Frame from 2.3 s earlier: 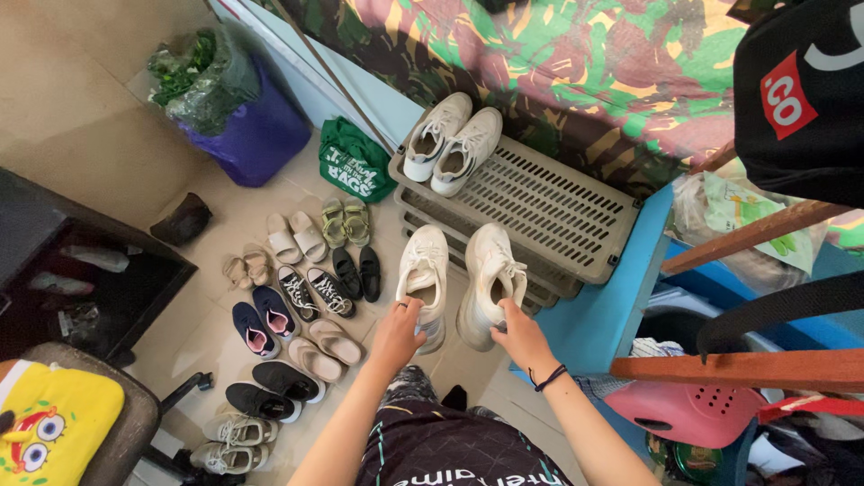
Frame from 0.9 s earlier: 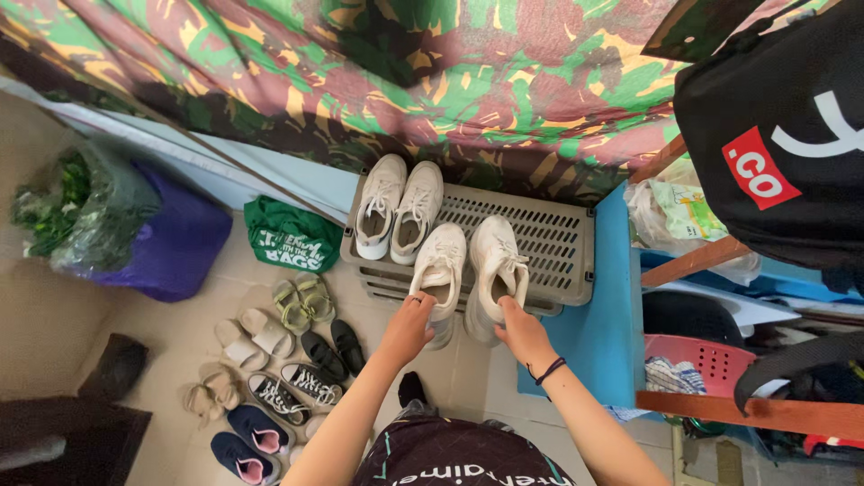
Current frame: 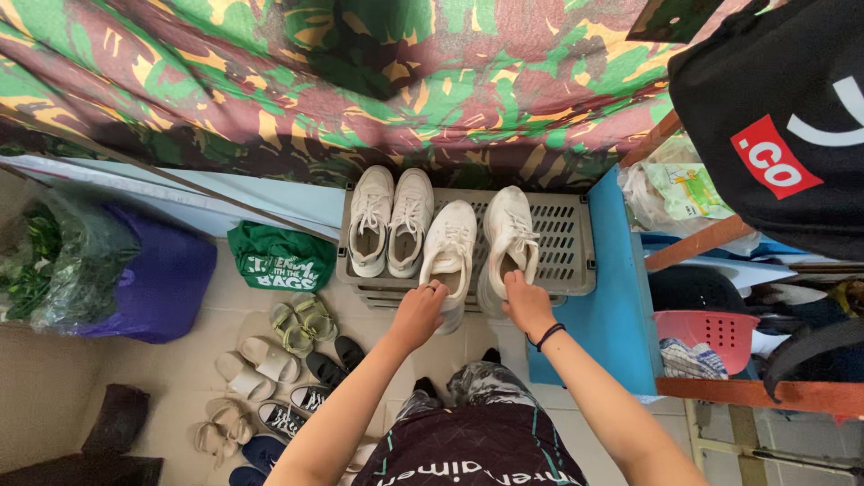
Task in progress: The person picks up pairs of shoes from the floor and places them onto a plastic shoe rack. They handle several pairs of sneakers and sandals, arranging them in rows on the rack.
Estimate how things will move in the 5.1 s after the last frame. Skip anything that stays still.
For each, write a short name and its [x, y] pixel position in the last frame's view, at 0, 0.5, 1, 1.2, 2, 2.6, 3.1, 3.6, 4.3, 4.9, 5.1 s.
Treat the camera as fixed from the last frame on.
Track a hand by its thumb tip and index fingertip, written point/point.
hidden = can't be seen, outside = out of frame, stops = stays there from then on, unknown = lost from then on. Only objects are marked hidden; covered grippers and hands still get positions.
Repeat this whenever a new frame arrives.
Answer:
white chunky sneaker (left shoe): [448, 261] [453, 246] [458, 231] [455, 225] [455, 224] [450, 224] [459, 227] stops
white chunky sneaker (right shoe): [509, 248] [515, 230] [517, 224] [516, 224] [519, 229] [520, 233] [520, 237] [514, 234] [504, 229] [506, 236] [507, 238]
left hand: [439, 318]/[442, 297] [450, 305]/[452, 287] [448, 289]/[454, 279] [446, 287]/[454, 279] [446, 286]/[452, 280] [444, 283]/[449, 278] [444, 284]/[449, 280] [445, 285]/[449, 282] [441, 289]/[443, 292] [445, 288]/[445, 293] [452, 287]/[450, 291]
right hand: [506, 304]/[513, 289] [512, 290]/[511, 274] [515, 289]/[512, 273] [513, 287]/[512, 270] [518, 297]/[517, 280] [519, 302]/[518, 282] [519, 306]/[520, 286] [513, 304]/[513, 286] [505, 297]/[502, 280] stops

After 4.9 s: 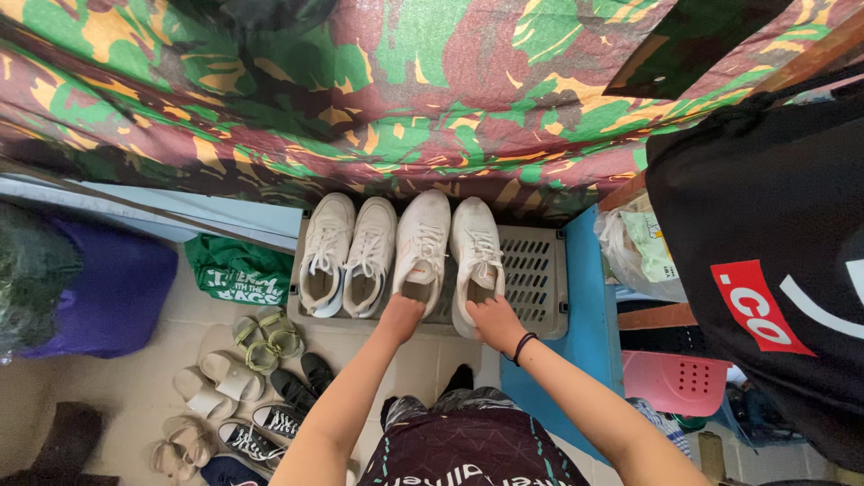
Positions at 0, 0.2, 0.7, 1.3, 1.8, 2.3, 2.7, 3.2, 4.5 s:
white chunky sneaker (left shoe): [421, 250] [425, 251] [420, 265] stops
white chunky sneaker (right shoe): [477, 262] [478, 265] [476, 277] [468, 275] stops
left hand: [414, 313]/[415, 318] [421, 313]/[420, 317] [412, 317]/[412, 320] [414, 328]/[416, 318] [416, 335]/[411, 306] [424, 331]/[406, 310] [370, 311]/[355, 290] [362, 306]/[357, 294] [358, 313]/[358, 306]
right hand: [481, 329]/[476, 315] [479, 332]/[472, 315] [482, 336]/[476, 322] [468, 335]/[460, 315] [476, 307]/[504, 287] [467, 314]/[487, 295] [470, 307]/[489, 288] stops

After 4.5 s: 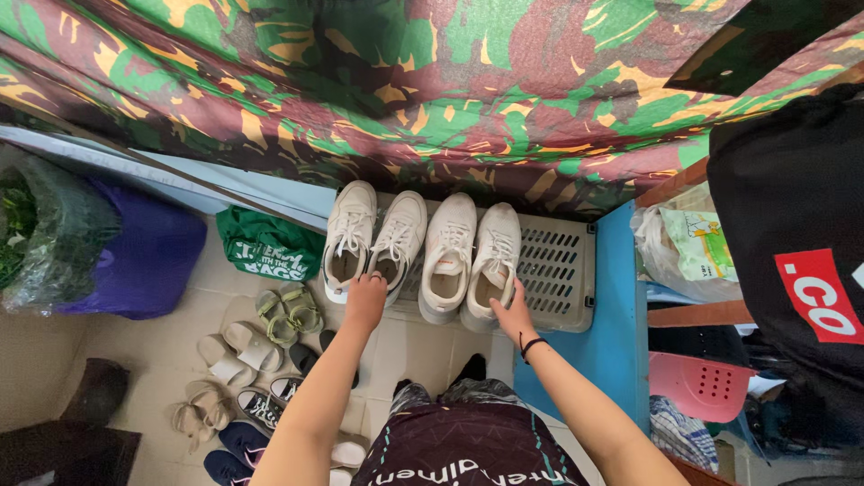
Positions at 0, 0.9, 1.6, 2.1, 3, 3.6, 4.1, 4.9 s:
left hand: [379, 295]/[379, 287] [389, 304]/[387, 293] [430, 319]/[433, 302] [420, 315]/[421, 300] [443, 247]/[435, 250] [363, 207]/[380, 214] [304, 238]/[338, 239] [329, 332]/[325, 335]
right hand: [492, 299]/[515, 275] [498, 302]/[515, 272] [497, 302]/[511, 274] [495, 301]/[509, 274] [457, 282]/[450, 278] [387, 292]/[365, 298] [359, 315]/[341, 319] [379, 359]/[375, 334]

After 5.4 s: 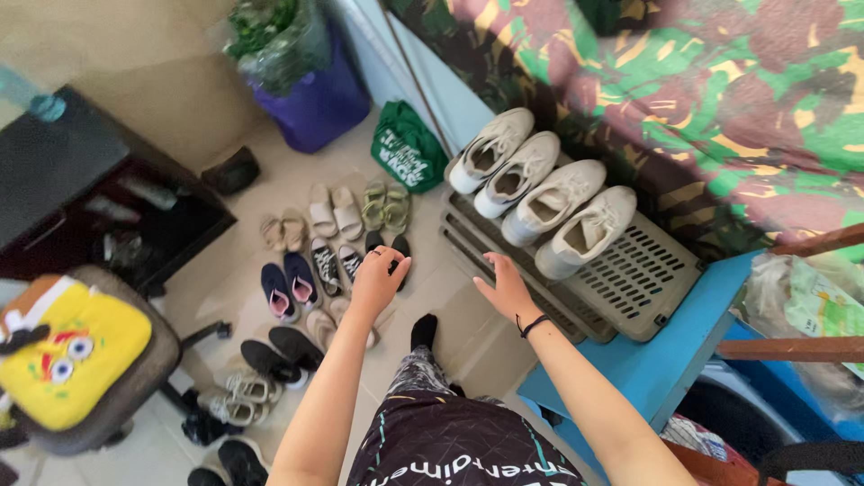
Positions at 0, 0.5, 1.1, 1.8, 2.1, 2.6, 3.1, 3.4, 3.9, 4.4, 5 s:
left hand: [408, 263]/[400, 261] [383, 314]/[374, 313] [365, 355]/[357, 356] [323, 390]/[315, 390] [292, 414]/[286, 414] [252, 454]/[246, 452] [237, 483]/[228, 479] [238, 479]/[229, 477] [249, 451]/[240, 448] [262, 443]/[254, 441] [245, 470]/[238, 468]
right hand: [476, 280]/[487, 256] [457, 310]/[461, 283] [436, 338]/[432, 310] [401, 362]/[396, 338] [380, 378]/[374, 353] [349, 404]/[343, 380] [335, 423]/[327, 401] [335, 423]/[328, 402] [338, 402]/[330, 384] [352, 381]/[345, 365] [348, 397]/[340, 382]

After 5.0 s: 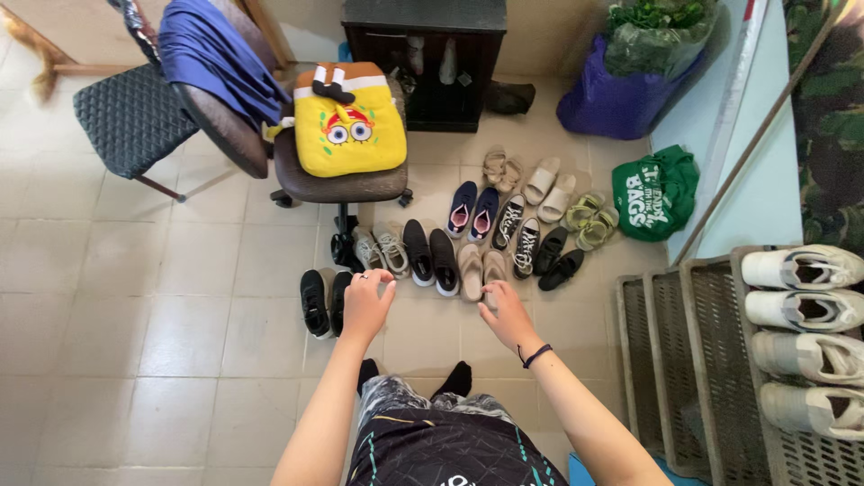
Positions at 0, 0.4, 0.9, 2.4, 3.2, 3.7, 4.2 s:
left hand: [393, 286]/[389, 281] [354, 282]/[350, 277] [304, 283]/[300, 279] [337, 305]/[334, 293] [348, 311]/[347, 302] [363, 307]/[363, 291] [377, 300]/[375, 284]
right hand: [480, 308]/[483, 293] [443, 298]/[447, 283] [394, 303]/[399, 286] [382, 299]/[385, 278] [388, 309]/[391, 299] [387, 309]/[391, 293] [400, 293]/[397, 280]

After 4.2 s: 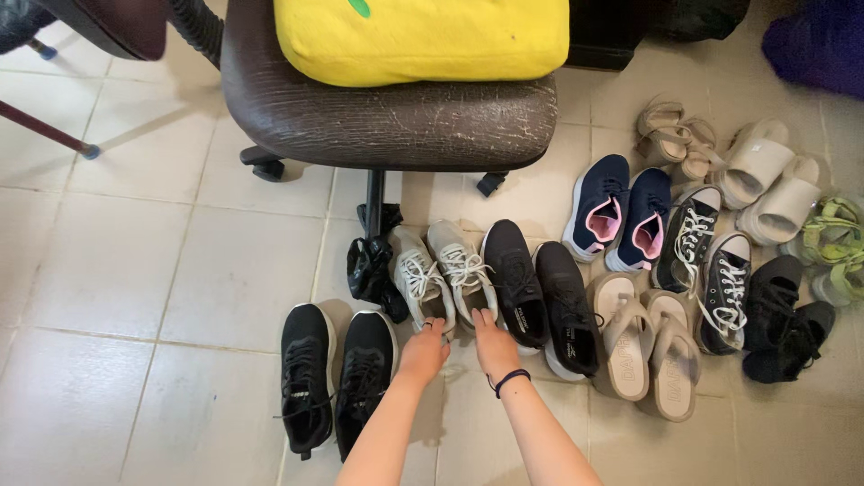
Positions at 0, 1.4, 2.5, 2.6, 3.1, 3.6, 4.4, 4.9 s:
grey-beige laced sneaker (left shoe): [421, 282] [414, 303] [497, 427] [511, 435] [590, 456] [642, 447] [823, 437] outside
grey-beige laced sneaker (right shoe): [463, 274] [474, 300] [611, 458] [636, 480] outside outside outside outside
left hand: [446, 349]/[440, 321] [423, 364]/[428, 347] outside/[507, 456] outside/[517, 464] outside outside outside/[750, 462] outside
right hand: [484, 337]/[477, 314] [485, 346]/[477, 339] [581, 481]/[579, 448] outside/[593, 456] outside outside outside outside

